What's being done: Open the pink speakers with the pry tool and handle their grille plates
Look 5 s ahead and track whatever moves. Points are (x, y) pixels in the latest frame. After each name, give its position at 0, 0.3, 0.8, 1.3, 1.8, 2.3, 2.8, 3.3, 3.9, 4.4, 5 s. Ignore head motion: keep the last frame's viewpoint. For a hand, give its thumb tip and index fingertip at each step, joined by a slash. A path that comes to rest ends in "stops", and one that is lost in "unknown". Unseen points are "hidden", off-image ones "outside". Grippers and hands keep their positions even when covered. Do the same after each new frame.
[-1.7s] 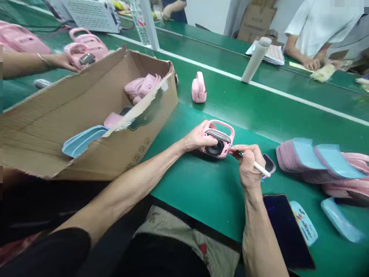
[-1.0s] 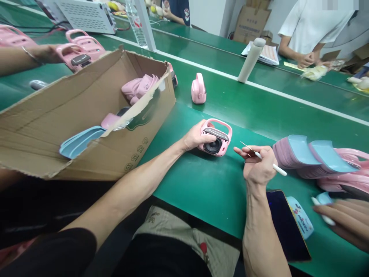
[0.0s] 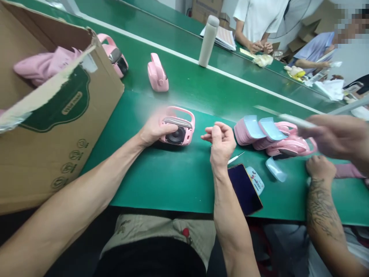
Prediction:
white pry tool: (235, 158) (235, 158) (236, 164) (247, 155) (206, 134) (205, 128) (213, 134) (215, 137) (214, 139) (215, 139) (217, 148)
orange and blue patterned flat blade tool: (208, 143) (216, 144) (211, 153) stops
left hand: (180, 129)/(179, 117) (180, 129)/(181, 116) (179, 130)/(181, 115) (180, 129)/(181, 116) (178, 131)/(174, 119) stops

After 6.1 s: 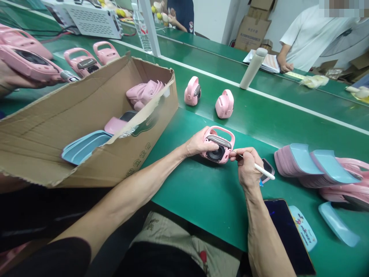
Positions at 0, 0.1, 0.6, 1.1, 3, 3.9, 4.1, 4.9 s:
white pry tool: (258, 167) (258, 167) (258, 164) (255, 169) (259, 168) (257, 167) (234, 161) (242, 164)
right hand: (243, 152)/(238, 153) (243, 151)/(238, 152) (243, 152)/(238, 152) (242, 152)/(235, 154) (244, 154)/(236, 154) (249, 150)/(241, 152) (233, 155)/(230, 150) (231, 152)/(231, 153)

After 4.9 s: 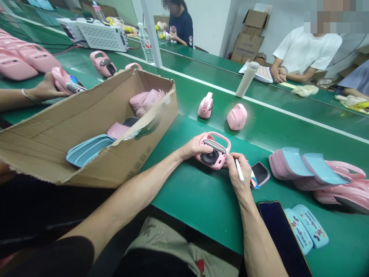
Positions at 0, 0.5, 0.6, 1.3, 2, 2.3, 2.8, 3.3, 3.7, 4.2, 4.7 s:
pink speaker with exposed black driver: (213, 152) (214, 155) (214, 155) (214, 156) (213, 156) (213, 156) (213, 157) (215, 160) (201, 170) (108, 266) outside
white pry tool: (238, 167) (238, 170) (238, 170) (236, 171) (255, 181) (253, 181) (258, 181) (239, 170) (233, 178) (170, 253) (151, 267)
left hand: (213, 151)/(213, 141) (216, 155)/(215, 145) (217, 154)/(217, 145) (218, 154)/(216, 145) (216, 147)/(213, 146) (215, 148)/(213, 146) (212, 141)/(213, 146) (212, 146)/(218, 145) (203, 148)/(203, 157) (112, 224)/(127, 230) (119, 257)/(122, 263)
right hand: (227, 155)/(227, 157) (228, 160)/(227, 159) (228, 159)/(227, 159) (228, 158)/(226, 158) (242, 164)/(233, 167) (239, 163)/(231, 166) (255, 163)/(240, 164) (234, 156)/(232, 157) (218, 165)/(220, 172) (143, 243)/(156, 247) (135, 262)/(144, 274)

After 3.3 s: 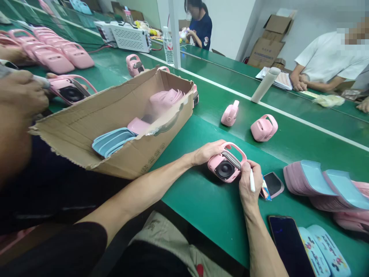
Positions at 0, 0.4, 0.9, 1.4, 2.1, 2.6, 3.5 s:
pink speaker with exposed black driver: (227, 164) (212, 172) (121, 252) (114, 276) (122, 265) (123, 261) (125, 261)
white pry tool: (251, 178) (244, 185) (177, 251) (155, 261) (160, 253) (162, 251) (162, 248)
left hand: (226, 149)/(231, 149) (218, 151)/(216, 160) (129, 213)/(139, 221) (127, 245)/(129, 252) (135, 236)/(137, 245) (134, 234)/(140, 242) (136, 233)/(140, 242)
right hand: (247, 162)/(244, 163) (230, 169)/(230, 177) (153, 236)/(163, 242) (140, 252)/(148, 267) (145, 247)/(154, 261) (146, 245)/(154, 260) (147, 244)/(155, 259)

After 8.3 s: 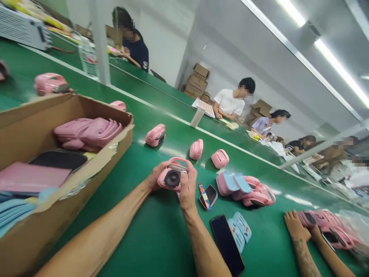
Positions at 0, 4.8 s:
left hand: (171, 160)/(179, 157) (163, 158)/(172, 153)

